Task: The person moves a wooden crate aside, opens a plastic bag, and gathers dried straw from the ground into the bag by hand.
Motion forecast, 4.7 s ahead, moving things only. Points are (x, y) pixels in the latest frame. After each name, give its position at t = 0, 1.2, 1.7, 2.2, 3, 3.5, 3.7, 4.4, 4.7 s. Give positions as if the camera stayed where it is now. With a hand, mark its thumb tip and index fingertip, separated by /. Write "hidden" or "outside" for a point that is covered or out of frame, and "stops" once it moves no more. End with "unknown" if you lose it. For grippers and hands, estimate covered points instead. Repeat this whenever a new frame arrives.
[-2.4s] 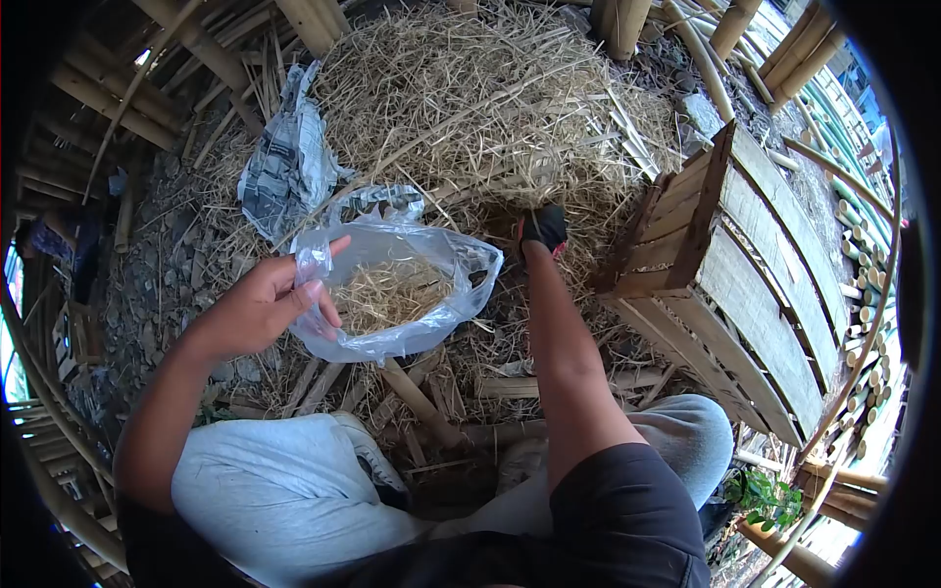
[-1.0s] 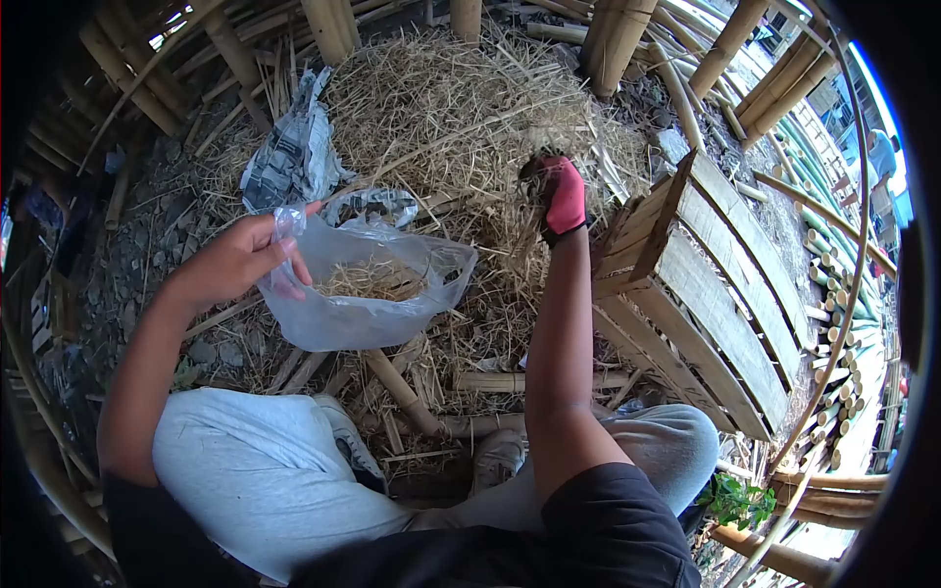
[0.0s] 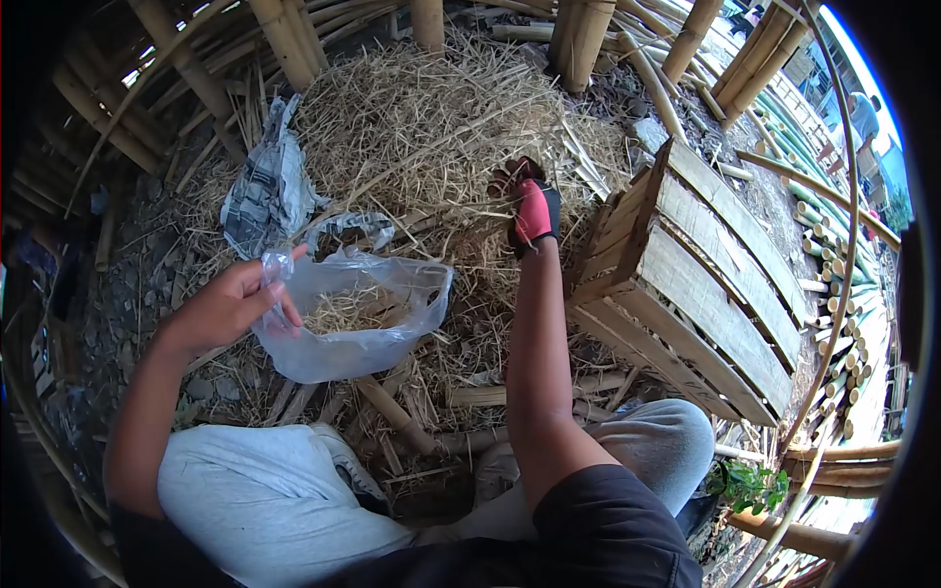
translucent plastic bag: (353, 315) (316, 324) (305, 335) (299, 344) (318, 328) (312, 331) (308, 340) (328, 342) (323, 344)
handful of dried straw: (507, 191) (378, 229) (329, 271) (316, 324) (323, 307) (326, 294) (321, 304) (299, 327) (320, 333)
left hand: (286, 287)/(300, 251) (270, 280)/(285, 238) (273, 281)/(286, 246) (248, 252)/(260, 263) (263, 272)/(274, 248) (262, 273)/(272, 251) (292, 311)/(300, 265) (303, 358)/(302, 323) (314, 338)/(308, 304)
right hand: (523, 172)/(514, 170) (431, 173)/(411, 161) (304, 284)/(298, 266) (313, 350)/(300, 331) (298, 327)/(306, 305) (313, 343)/(330, 300) (315, 360)/(318, 306) (311, 360)/(323, 320) (314, 337)/(327, 303)

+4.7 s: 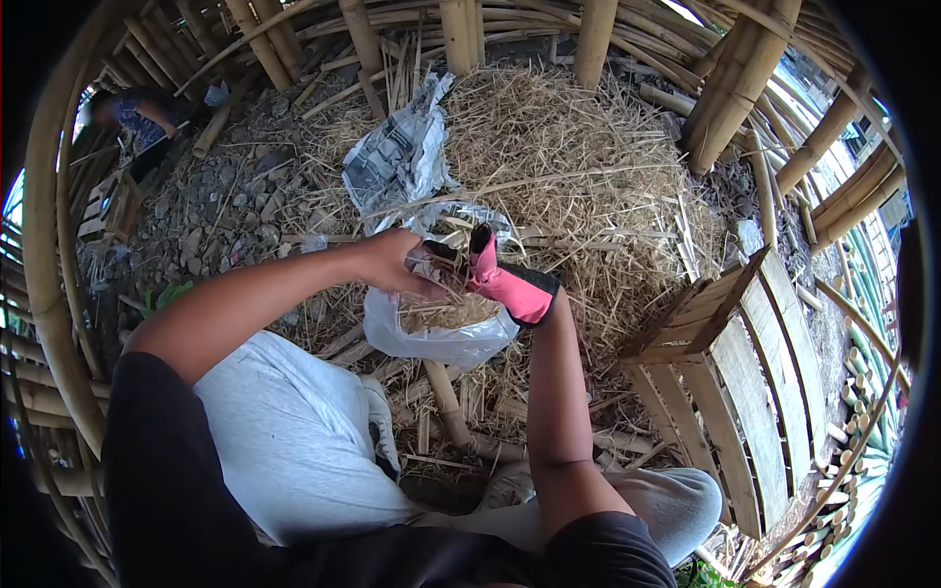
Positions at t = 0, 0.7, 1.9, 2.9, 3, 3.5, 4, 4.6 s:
translucent plastic bag: (438, 306) (441, 299) (438, 292) (430, 284) (436, 287) stops
left hand: (435, 296)/(437, 265) (402, 277)/(396, 273) (408, 279)/(408, 269) (409, 216)/(427, 221) (416, 228)/(433, 236) (397, 222)/(417, 224) (405, 226)/(425, 229) (413, 219)/(434, 220)
right hand: (447, 294)/(455, 272) (599, 225)/(547, 234) (449, 260)/(448, 252) (402, 290)/(410, 282) (399, 287)/(409, 280) (490, 256)/(482, 240) (493, 276)/(505, 274) (428, 268)/(439, 262)

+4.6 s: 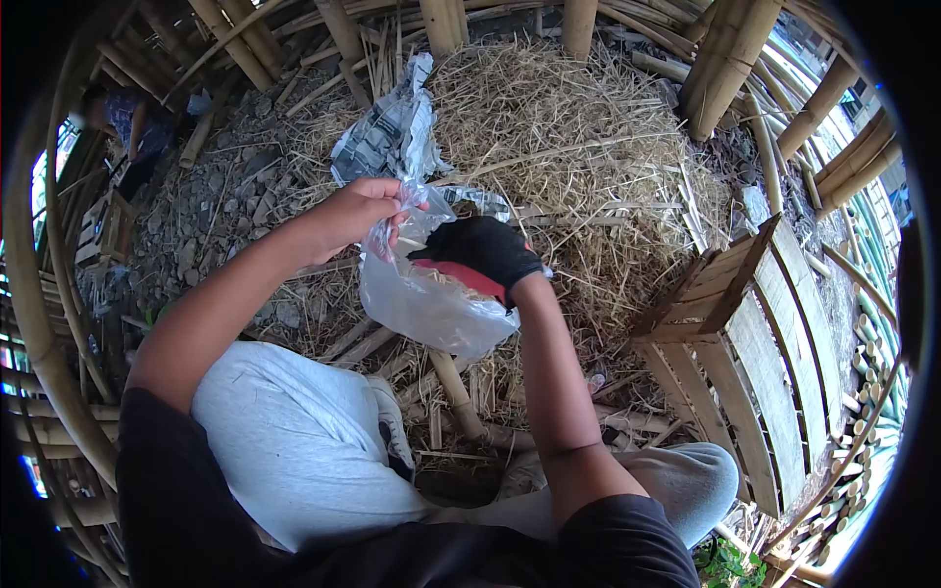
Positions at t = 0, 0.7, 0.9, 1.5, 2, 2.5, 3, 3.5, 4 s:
translucent plastic bag: (435, 282) (416, 294) (409, 298) (425, 289) (433, 287) (426, 294) (424, 293) (452, 306) (436, 307)
handful of dried straw: (456, 291) (442, 286) (438, 285) (448, 290) (453, 288) (452, 291) (451, 286) (466, 300) (447, 310)
left hand: (400, 213)/(424, 212) (398, 216)/(419, 215) (393, 217)/(413, 214) (398, 217)/(419, 219) (403, 214)/(424, 218) (406, 214)/(424, 217) (394, 214)/(413, 217) (388, 270)/(391, 271) (365, 308)/(361, 317)
right hand: (422, 263)/(434, 254) (414, 283)/(431, 255) (416, 237)/(436, 220) (316, 314)/(294, 323) (316, 298)/(270, 319) (327, 353)/(259, 468) (297, 432)/(286, 471) (531, 242)/(524, 231) (495, 262)/(496, 270)

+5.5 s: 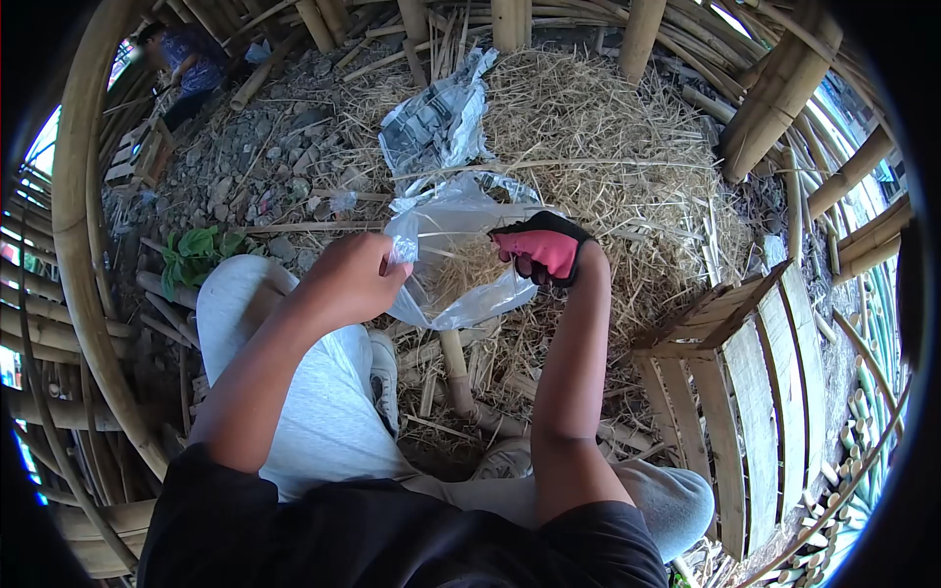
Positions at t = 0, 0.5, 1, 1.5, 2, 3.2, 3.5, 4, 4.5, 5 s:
translucent plastic bag: (459, 256) (458, 252) (459, 250) (463, 257) (466, 265) (478, 263) stops
handful of dried straw: (463, 268) (445, 261) (446, 262) (454, 264) (460, 265) (470, 253) (460, 251) hidden hidden hidden
left hand: (403, 271)/(387, 272) (406, 273)/(389, 276) (401, 274)/(385, 275) (404, 274)/(390, 275) (402, 272)/(388, 274) (408, 268)/(392, 275) (402, 263)/(385, 271) (430, 269)/(396, 266) (432, 262)/(419, 251) (424, 251)/(418, 241)
right hand: (497, 229)/(504, 253) (484, 175)/(473, 188) (451, 226)/(461, 233) (469, 197)/(466, 222) (482, 198)/(478, 226) (420, 287)/(430, 273) (420, 260)/(431, 252) (433, 269)/(437, 261) (421, 264)/(428, 256) (435, 254)/(441, 246)

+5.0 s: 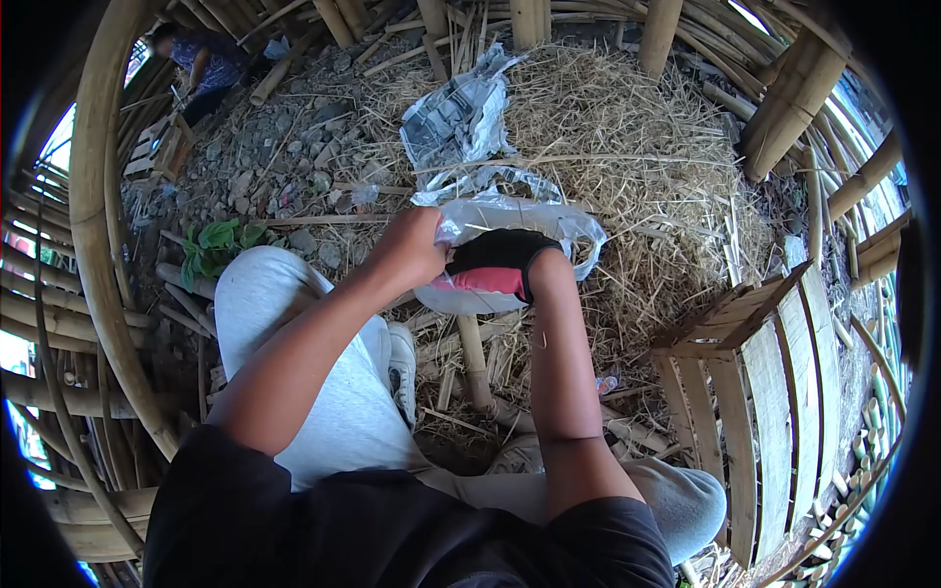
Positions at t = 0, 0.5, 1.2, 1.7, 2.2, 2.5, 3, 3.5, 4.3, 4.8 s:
translucent plastic bag: (503, 254) (495, 254) (492, 254) (477, 256) (482, 255) (469, 247) (483, 242) (496, 240) (507, 234) (519, 214)
handful of dried straw: hidden (498, 256) (502, 247) (493, 251) (474, 265) (480, 248) (489, 235) (499, 238) (507, 234) (517, 213)
left hand: (444, 243)/(438, 234) (417, 236)/(417, 229) (439, 216)/(435, 218) (436, 239)/(438, 248) (417, 214)/(418, 215) (408, 207)/(405, 208) (422, 213)/(421, 218) (438, 218)/(441, 219) (443, 223)/(446, 222) (460, 216)/(462, 215)
right hand: (456, 246)/(462, 238) (523, 201)/(519, 196) (428, 264)/(446, 251) (444, 300)/(462, 288) (441, 236)/(449, 235) (533, 184)/(486, 188) (594, 271)/(643, 270) (628, 268)/(633, 276) (639, 207)/(644, 218) (588, 186)/(638, 183)

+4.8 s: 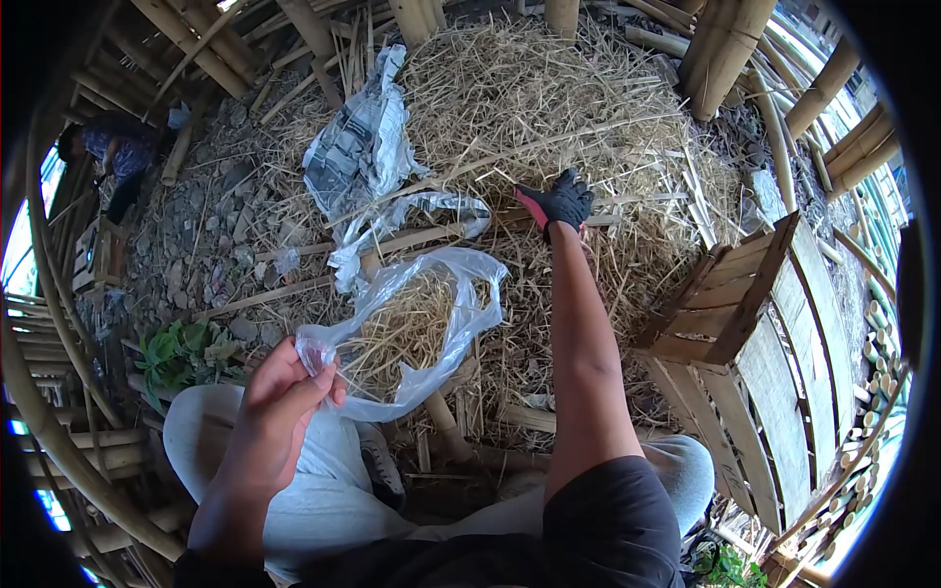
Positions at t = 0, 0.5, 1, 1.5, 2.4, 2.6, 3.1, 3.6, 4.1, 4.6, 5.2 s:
translucent plastic bag: (404, 332) (405, 305) (381, 346) (383, 422) (393, 439) (396, 437) (391, 436) (391, 432) (391, 416) (378, 423) (357, 426)
handful of dried straw: (401, 331) (401, 302) (372, 343) (378, 415) (393, 431) (396, 427) (391, 426) (392, 421) (399, 407) (387, 415) (379, 412)
handful of dried straw with long stalks: (556, 185) (548, 180) (569, 182) (627, 191) (681, 311) (689, 314) (657, 260) (702, 306) (793, 344) (677, 552) (337, 497)
left hand: (328, 371)/(334, 359) (326, 354)/(333, 343) (301, 385)/(313, 369) (304, 401)/(315, 386) (310, 393)/(320, 389) (312, 393)/(322, 386) (311, 395)/(321, 383) (312, 392)/(322, 380) (317, 366)/(324, 361) (309, 362)/(320, 357) (281, 344)/(308, 346)
right hand: (517, 191)/(576, 170) (538, 188)/(557, 187) (590, 169)/(583, 178) (618, 111)/(596, 106) (640, 153)/(632, 162) (639, 162)/(641, 155) (649, 168)/(628, 158) (692, 171)/(675, 153) (776, 178)/(763, 142) (691, 163)/(663, 131) (508, 198)/(475, 187)

